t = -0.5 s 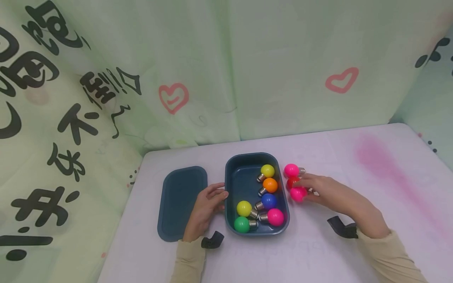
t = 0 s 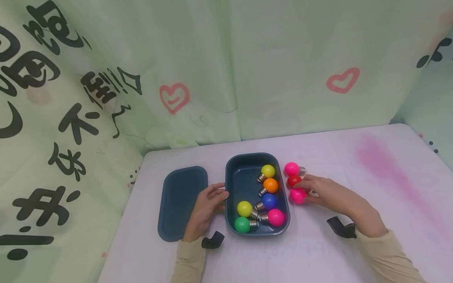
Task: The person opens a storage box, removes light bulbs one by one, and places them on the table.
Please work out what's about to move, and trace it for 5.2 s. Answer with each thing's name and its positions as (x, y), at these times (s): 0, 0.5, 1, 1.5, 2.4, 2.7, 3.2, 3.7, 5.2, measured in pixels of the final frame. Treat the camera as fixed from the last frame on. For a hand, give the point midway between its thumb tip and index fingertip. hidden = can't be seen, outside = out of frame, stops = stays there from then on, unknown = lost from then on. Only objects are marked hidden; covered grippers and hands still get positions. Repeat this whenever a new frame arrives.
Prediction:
yellow light bulb: (246, 210) (246, 210) (246, 210) (246, 210) (246, 210) (246, 210) (246, 210) (243, 208) (248, 194)
right hand: (302, 196) (302, 195) (298, 192) (288, 192) (265, 197) (256, 199) (247, 200) (245, 204) (250, 198)

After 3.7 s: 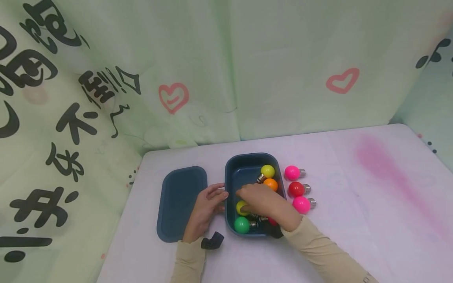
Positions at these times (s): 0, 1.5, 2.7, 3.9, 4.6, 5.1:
yellow light bulb: (243, 208) (248, 195) (276, 168) (289, 158) (290, 160) (292, 162)
right hand: (245, 204) (250, 198) (279, 171) (290, 161) stops

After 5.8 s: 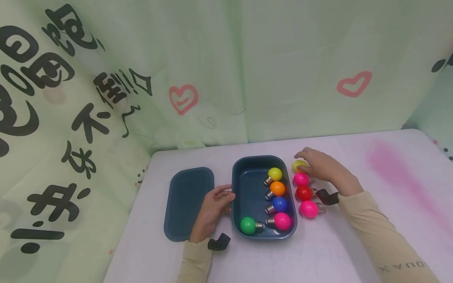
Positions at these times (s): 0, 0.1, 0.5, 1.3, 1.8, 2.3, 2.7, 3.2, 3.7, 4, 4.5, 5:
green light bulb: (249, 226) (249, 226) (249, 226) (249, 226) (249, 226) (249, 226) (249, 226) (246, 226) (245, 223) (244, 222) (248, 217) (255, 213)
right hand: (301, 165) (300, 166) (295, 169) (281, 188) (274, 197) (264, 207) (255, 214) (250, 217) (250, 223) (249, 224) (251, 219) (259, 216)

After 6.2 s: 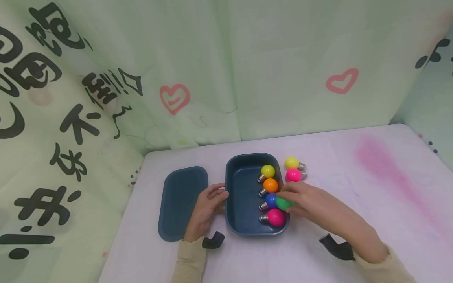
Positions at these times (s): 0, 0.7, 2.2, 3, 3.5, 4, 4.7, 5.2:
green light bulb: (285, 202) (298, 210) (304, 223) stops
right hand: (287, 207) (300, 216) (305, 228) (300, 220) (288, 212) (275, 218) (274, 220) (272, 220)

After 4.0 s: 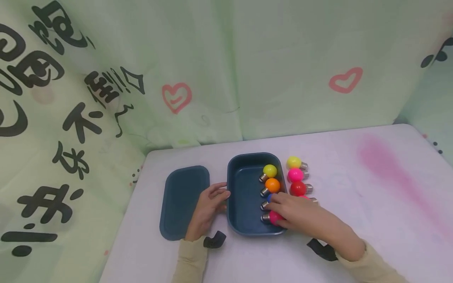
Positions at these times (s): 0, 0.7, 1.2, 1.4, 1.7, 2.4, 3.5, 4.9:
pink light bulb: (275, 218) (273, 219) (271, 218) (271, 217) (273, 211) (294, 190) (316, 167) (321, 170)
right hand: (277, 218) (276, 220) (274, 220) (273, 219) (276, 216) (297, 196) (316, 174) (321, 175)

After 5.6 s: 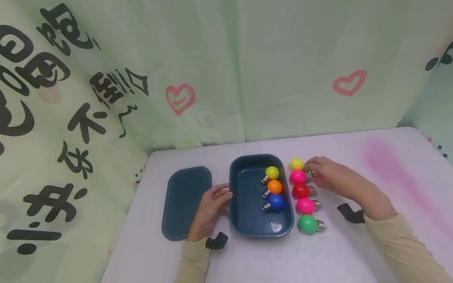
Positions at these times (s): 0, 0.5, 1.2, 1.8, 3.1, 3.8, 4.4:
blue light bulb: (275, 203) (275, 203) (275, 203) (272, 204) (275, 199) (291, 192) (307, 186)
right hand: (311, 180) (301, 188) (284, 197) (276, 205) (279, 202) (294, 197) (308, 192)

